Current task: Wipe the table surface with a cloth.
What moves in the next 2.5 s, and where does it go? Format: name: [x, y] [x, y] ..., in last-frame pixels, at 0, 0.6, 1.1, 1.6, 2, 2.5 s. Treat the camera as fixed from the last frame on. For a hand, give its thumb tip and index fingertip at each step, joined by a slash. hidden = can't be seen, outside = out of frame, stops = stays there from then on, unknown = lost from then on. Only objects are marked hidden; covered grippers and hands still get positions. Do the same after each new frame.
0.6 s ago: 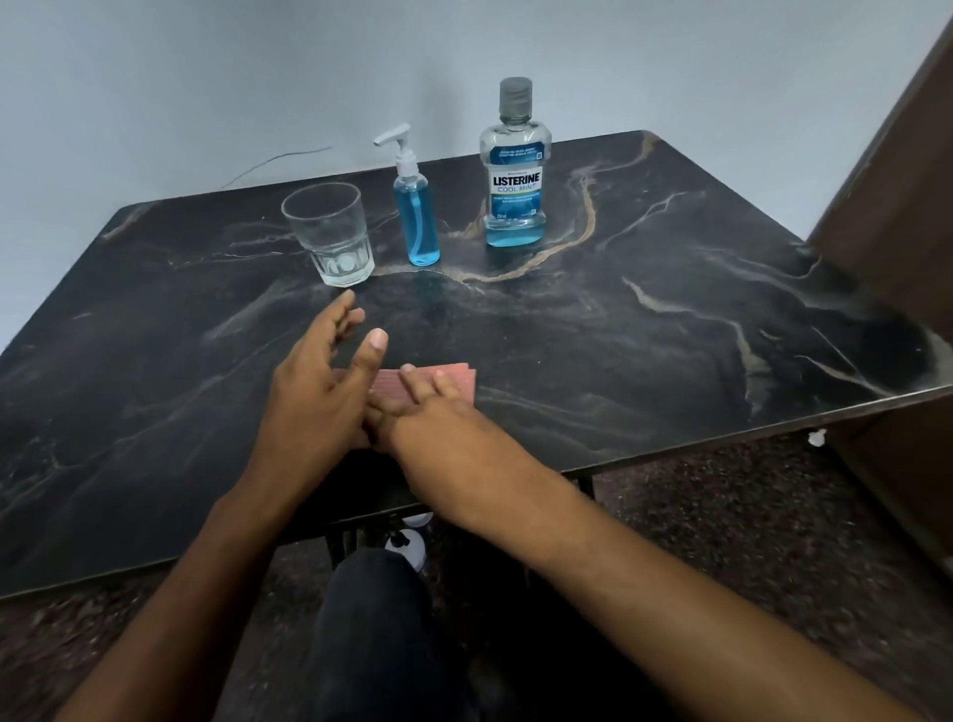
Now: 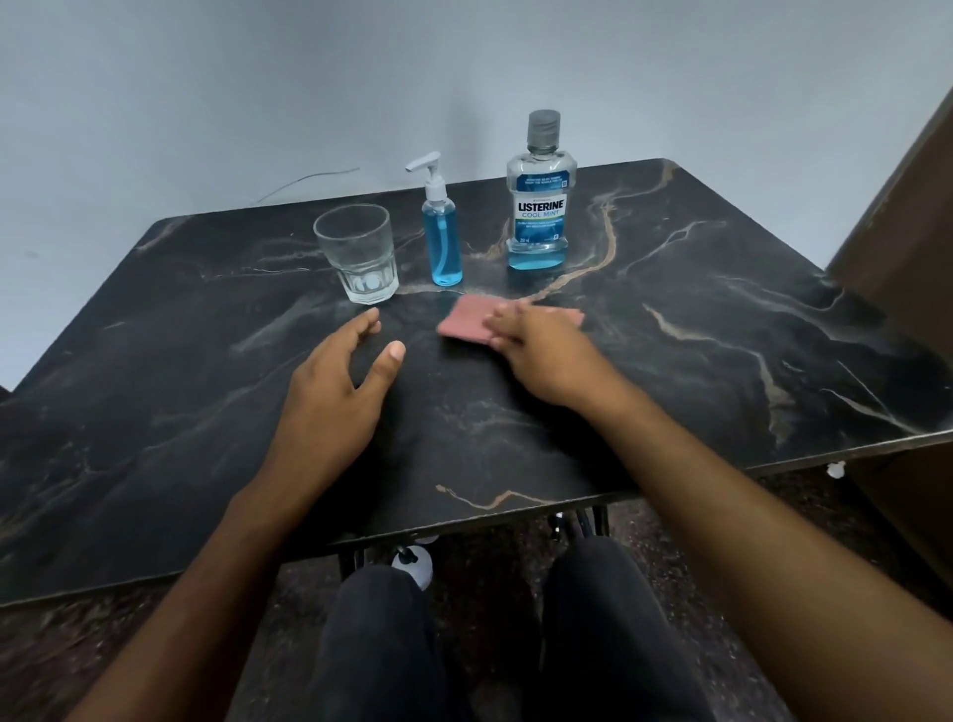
pink folded cloth: [506, 320] [521, 344] [307, 403] [249, 297] [267, 304] [265, 303]
left hand: [394, 345]/[374, 306] [320, 350]/[315, 324] [229, 354]/[225, 323] [199, 349]/[193, 317] [214, 342]/[210, 314] [247, 310]/[246, 290]
right hand: [497, 341]/[493, 334] [524, 358]/[504, 335] [317, 413]/[307, 412] [277, 298]/[264, 302] [276, 320]/[262, 316] [322, 276]/[317, 269]

